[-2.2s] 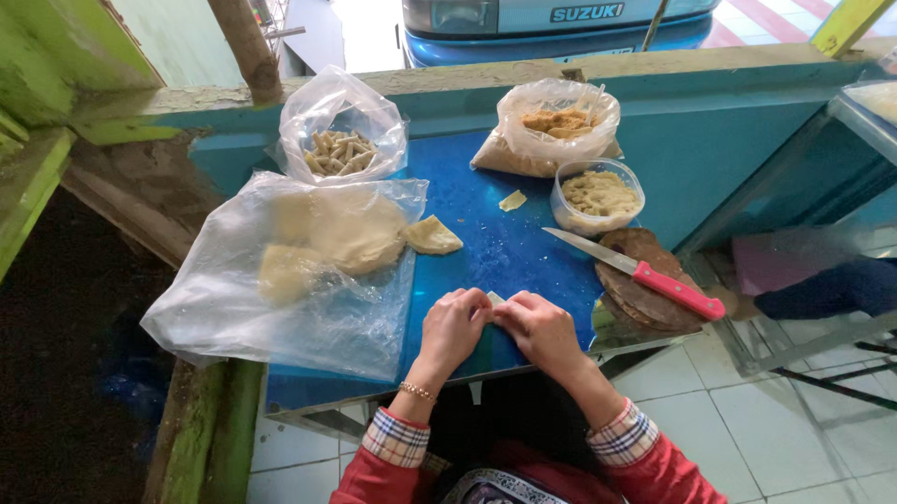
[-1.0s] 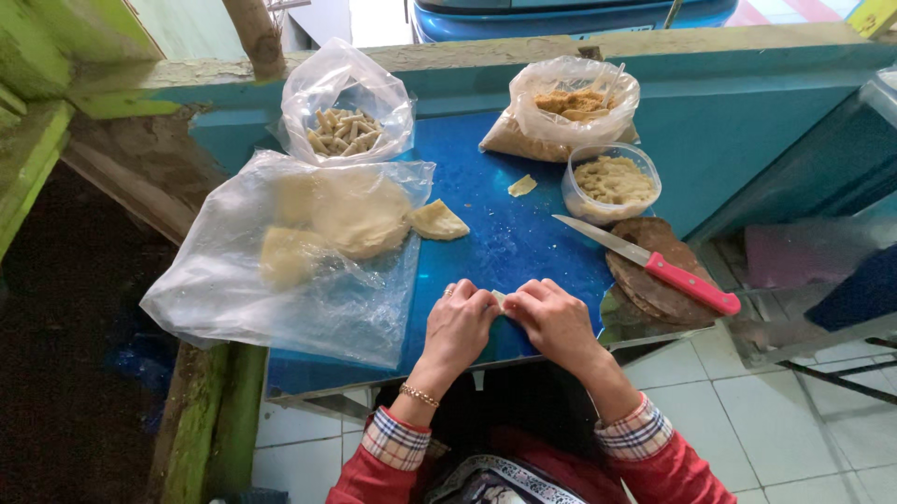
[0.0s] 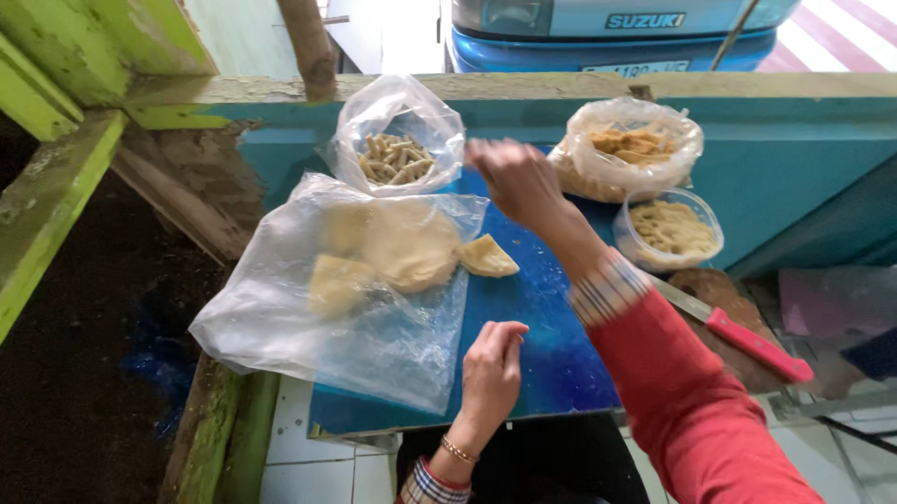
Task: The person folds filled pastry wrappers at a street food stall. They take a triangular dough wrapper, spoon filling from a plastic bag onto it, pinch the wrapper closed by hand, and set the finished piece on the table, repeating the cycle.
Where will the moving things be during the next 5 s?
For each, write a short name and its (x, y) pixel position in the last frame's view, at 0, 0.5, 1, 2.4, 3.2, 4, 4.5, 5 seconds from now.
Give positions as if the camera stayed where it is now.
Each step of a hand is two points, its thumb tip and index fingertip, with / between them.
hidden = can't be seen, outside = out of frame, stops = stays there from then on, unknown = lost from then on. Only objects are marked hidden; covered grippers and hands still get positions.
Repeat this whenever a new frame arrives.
thin triangular dough wrapper: hidden hidden (477, 245) (558, 350) stops
left hand: (515, 337)/(523, 330) (519, 338)/(525, 330) (511, 303)/(507, 264) (512, 367)/(517, 355) (520, 371)/(525, 346) (518, 367)/(524, 343) (517, 384)/(521, 363) (517, 392)/(521, 372)
right hand: (476, 161)/(470, 146) (493, 263)/(495, 259) (475, 231)/(477, 232) (673, 272)/(657, 260) (667, 256)/(655, 244) (584, 323)/(553, 308) (645, 144)/(647, 134) (613, 157)/(610, 155)

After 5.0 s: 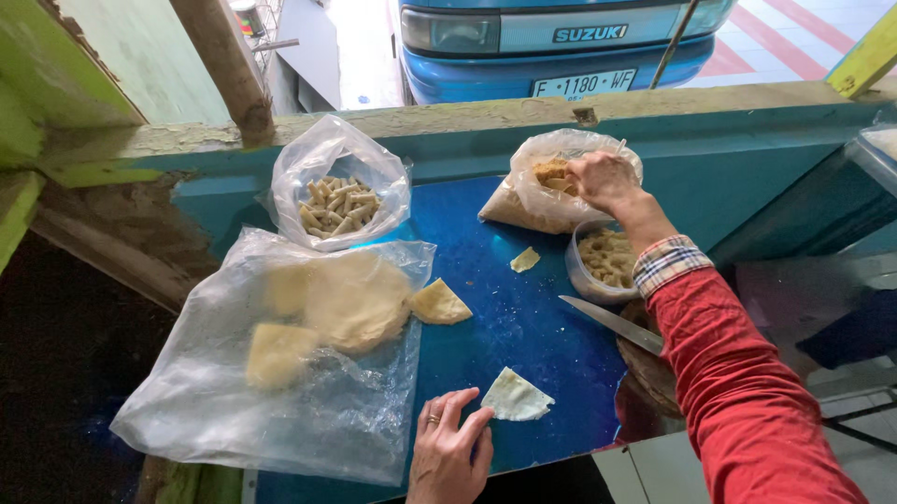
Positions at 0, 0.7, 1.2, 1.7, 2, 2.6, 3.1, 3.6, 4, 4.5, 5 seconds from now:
small clear plastic spoon: hidden (585, 180) (546, 363) (540, 382) (544, 382) (551, 371) (618, 171) (613, 157) stops
left hand: (485, 432)/(488, 411) (484, 433)/(487, 412) (491, 412)/(499, 381) (498, 422)/(511, 393) (502, 424)/(514, 394) (495, 418)/(502, 390) (481, 411)/(482, 396) (488, 406)/(481, 405) (486, 403)/(477, 403) (497, 405)/(491, 401) (506, 422)/(505, 413)
right hand: (565, 177)/(563, 174) (607, 171)/(599, 173) (564, 349)/(558, 348) (556, 381)/(549, 370) (559, 380)/(554, 369) (578, 362)/(570, 360) (645, 170)/(638, 172) (582, 280)/(579, 280) (536, 405)/(544, 397) (529, 413)/(537, 382) (520, 425)/(520, 399)

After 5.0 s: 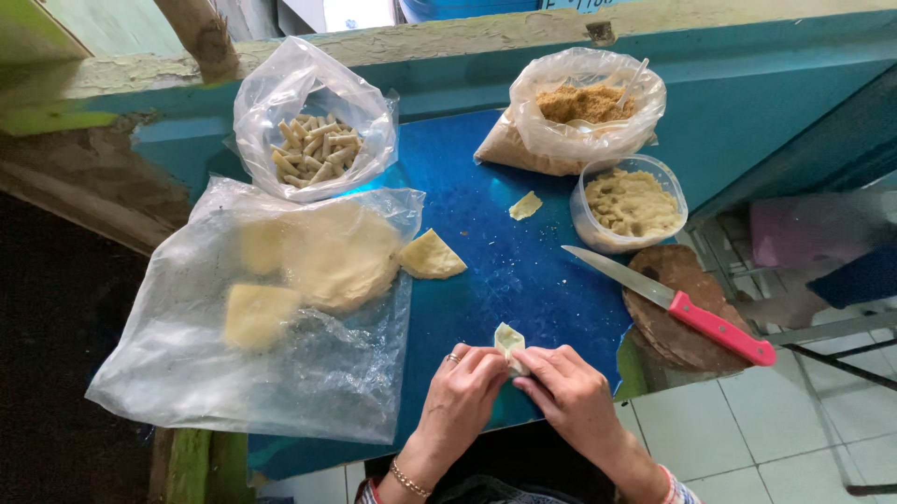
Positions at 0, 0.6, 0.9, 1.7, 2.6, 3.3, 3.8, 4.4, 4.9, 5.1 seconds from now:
thin triangular dough wrapper: (510, 350) (507, 344) (506, 342) (504, 335) (486, 269) hidden hidden hidden hidden hidden
thin triangular dough wrapper: hidden hidden hidden hidden hidden hidden hidden (437, 232) (489, 255) (506, 335)
left hand: (504, 376)/(503, 368) (502, 350)/(496, 354) (497, 348)/(487, 343) (499, 339)/(494, 341) (474, 329)/(477, 317) (490, 336)/(492, 329) (467, 321)/(469, 314) (454, 295)/(449, 257) (451, 314)/(451, 275) (485, 352)/(489, 330)
right hand: (519, 379)/(518, 354) (515, 355)/(518, 348) (514, 369)/(508, 352) (514, 349)/(511, 338) (498, 277)/(492, 263) (447, 267)/(452, 259) (442, 253)/(445, 248) (437, 220)/(438, 224) (517, 260)/(517, 259) (534, 356)/(520, 341)

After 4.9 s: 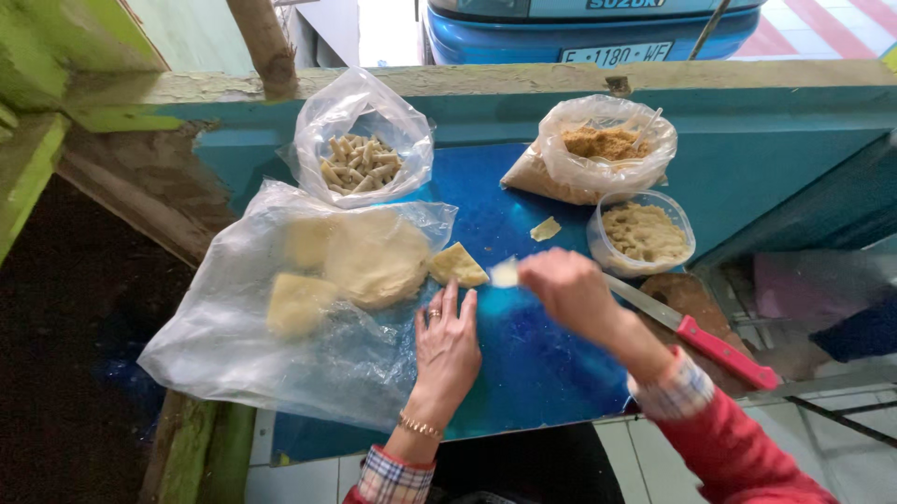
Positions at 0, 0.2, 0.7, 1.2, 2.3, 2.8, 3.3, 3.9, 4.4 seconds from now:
thin triangular dough wrapper: (506, 273) (518, 349) (527, 354) stops
small clear plastic spoon: (646, 129) (646, 129) (646, 129) (599, 158) (614, 148) (619, 159) (549, 334) (550, 345) (551, 344)
left hand: (465, 328)/(469, 290) (497, 365)/(502, 344) (495, 385)/(497, 372) (497, 381)/(495, 371) (492, 377)/(490, 369) (493, 373)/(490, 366) (498, 365)/(502, 345) (502, 378)/(520, 356) (495, 374)/(511, 353)
right hand: (532, 281)/(532, 280) (544, 373)/(531, 357) (636, 206)/(626, 196) (612, 151)/(617, 147) (631, 131)/(625, 136) (652, 156)/(640, 158) (581, 328)/(567, 325) (583, 361)/(567, 345) (589, 363)/(573, 347)

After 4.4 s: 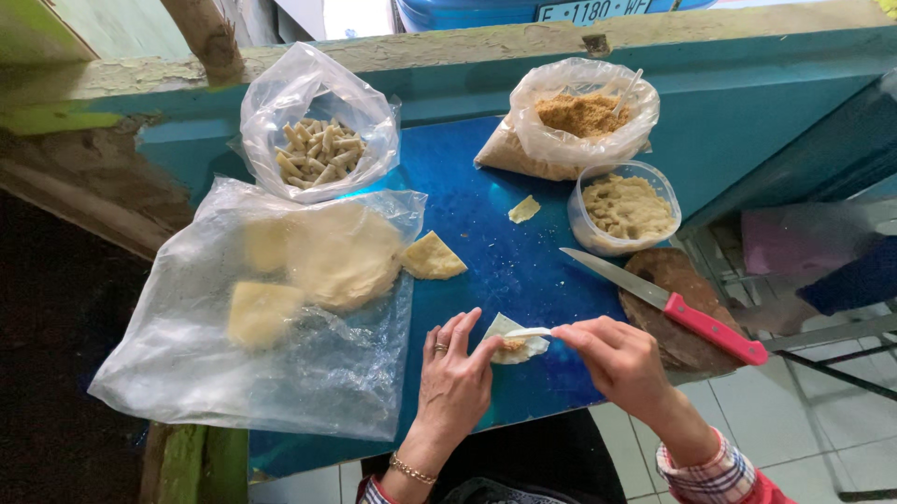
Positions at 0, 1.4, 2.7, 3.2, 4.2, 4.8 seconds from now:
thin triangular dough wrapper: (513, 342) (513, 342) (513, 342) (508, 342) (508, 339) (502, 327)
small clear plastic spoon: (535, 332) (627, 92) stops
left hand: (483, 361)/(497, 340) (488, 356)/(486, 346) (483, 352)/(476, 346) (487, 350)/(475, 350) (504, 356)/(500, 342) (498, 348)/(496, 349)
right hand: (577, 345)/(559, 331) (639, 242)/(634, 227) (595, 306)/(596, 275) (537, 346)/(546, 333) (522, 353)/(526, 325) (512, 346)/(507, 337)

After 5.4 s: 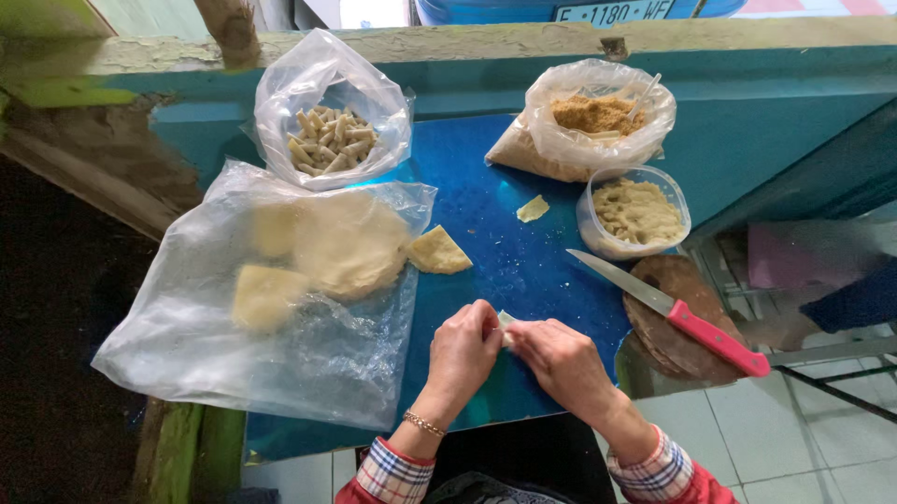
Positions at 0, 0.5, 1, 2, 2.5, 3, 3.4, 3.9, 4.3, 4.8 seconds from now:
thin triangular dough wrapper: (505, 326) (508, 323) (505, 323) (365, 120) hidden hidden hidden hidden hidden hidden
small stack of triangular wrappers: (437, 252) (437, 252) (437, 252) (437, 252) (442, 248) (465, 281) (478, 304) (481, 310) (481, 320) (481, 325)
left hand: (497, 330)/(489, 327) (502, 333)/(497, 338) (501, 332)/(493, 334) (479, 312)/(481, 310) (482, 317)/(483, 312) (462, 294)/(472, 280) (469, 317)/(473, 318) (485, 334)/(483, 326) (475, 331)/(478, 335) (481, 334)/(477, 338)
right hand: (514, 345)/(513, 331) (516, 329)/(517, 317) (515, 329)/(514, 322) (416, 128)/(405, 103) (453, 252)/(454, 247) (483, 312)/(484, 295) (493, 319)/(495, 309) (497, 337)/(498, 322) (495, 336)/(493, 325) (499, 346)/(492, 335)

